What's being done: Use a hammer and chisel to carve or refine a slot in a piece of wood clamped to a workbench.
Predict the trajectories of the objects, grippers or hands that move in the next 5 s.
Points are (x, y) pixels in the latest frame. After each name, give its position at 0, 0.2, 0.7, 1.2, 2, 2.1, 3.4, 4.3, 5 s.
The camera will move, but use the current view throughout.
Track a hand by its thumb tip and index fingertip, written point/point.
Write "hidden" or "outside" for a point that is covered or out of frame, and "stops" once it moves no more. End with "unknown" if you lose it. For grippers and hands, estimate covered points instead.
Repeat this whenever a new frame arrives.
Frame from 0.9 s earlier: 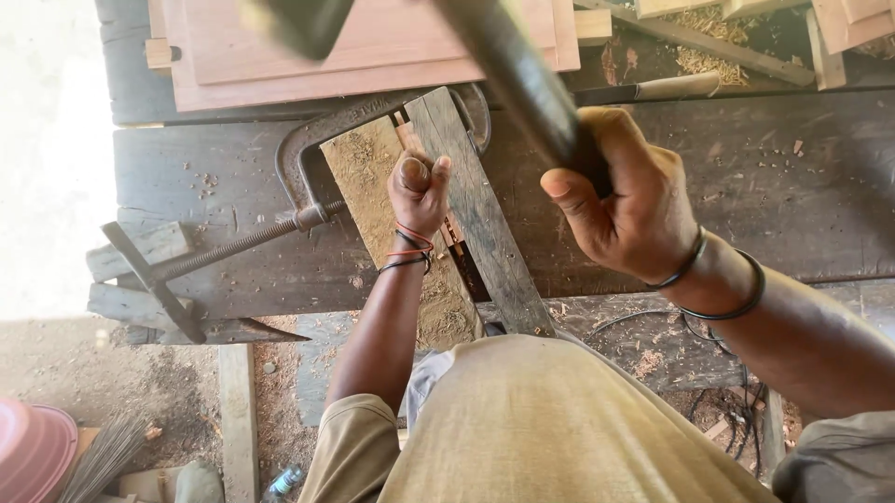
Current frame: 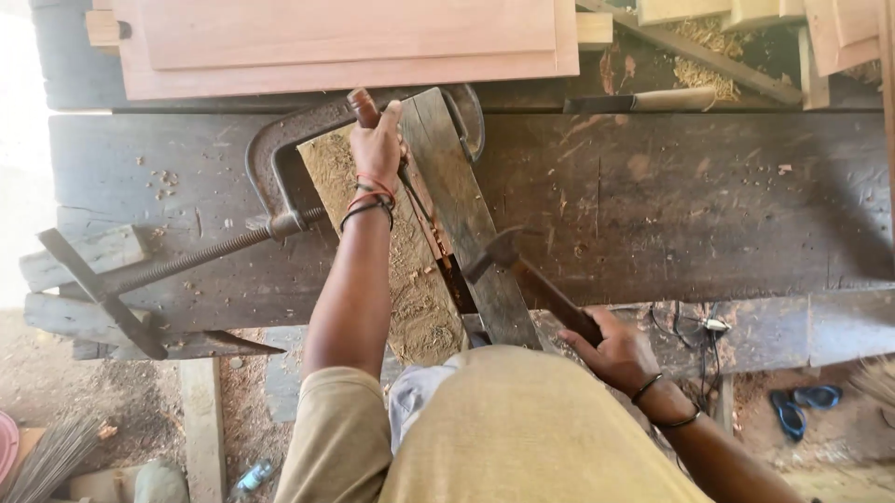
claw hammer with dark wooden handle: (537, 285) (527, 296) (522, 292) (523, 294) (531, 214) (552, 114) (449, 149) (479, 115) (561, 227)
wood-handled chisel: (385, 145) (379, 148) (384, 160) (383, 160) (397, 164) (398, 168) (410, 176) (409, 175) (389, 124)
left hand: (391, 97)/(388, 113) (393, 107)/(392, 135) (398, 117)/(403, 129) (397, 119)/(400, 125) (424, 133)/(411, 153) (425, 138)/(414, 158) (440, 154)/(433, 166) (440, 151)/(427, 169) (408, 81)/(402, 93)
right hand: (564, 330)/(580, 316) (557, 340)/(574, 324) (553, 337)/(571, 325) (552, 338)/(570, 324) (572, 281)/(576, 265) (595, 235)/(604, 207) (528, 233)/(547, 206) (533, 220)/(558, 194) (574, 278)/(591, 280)

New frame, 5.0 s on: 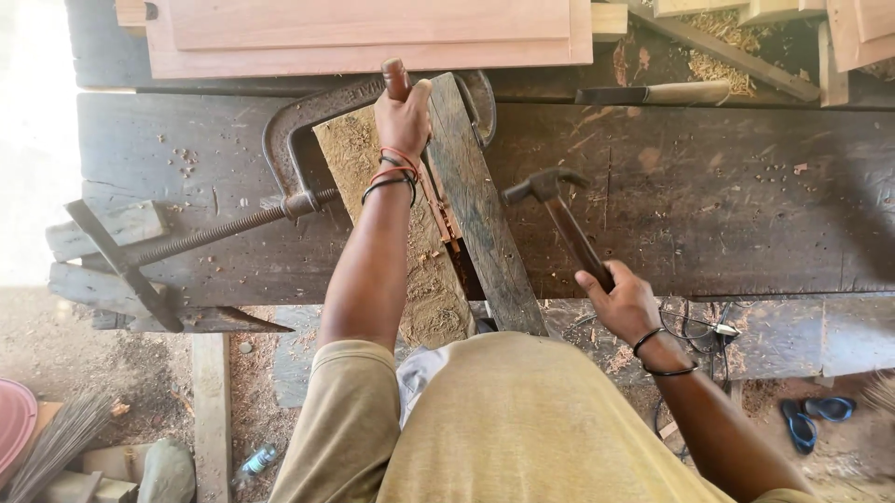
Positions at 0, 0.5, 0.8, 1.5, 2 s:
claw hammer with dark wooden handle: (568, 226) (563, 243) stops
wood-handled chisel: (406, 119) (387, 131) (393, 139) (401, 140) (413, 141)
left hand: (426, 79)/(420, 90) (413, 90)/(411, 112) (418, 96)/(411, 130) (424, 101)/(417, 126) (439, 109)/(424, 129)
right hand: (579, 276)/(596, 280) (569, 292)/(588, 293) (563, 292)/(585, 291) (564, 294)/(585, 294) (566, 296)/(582, 298)

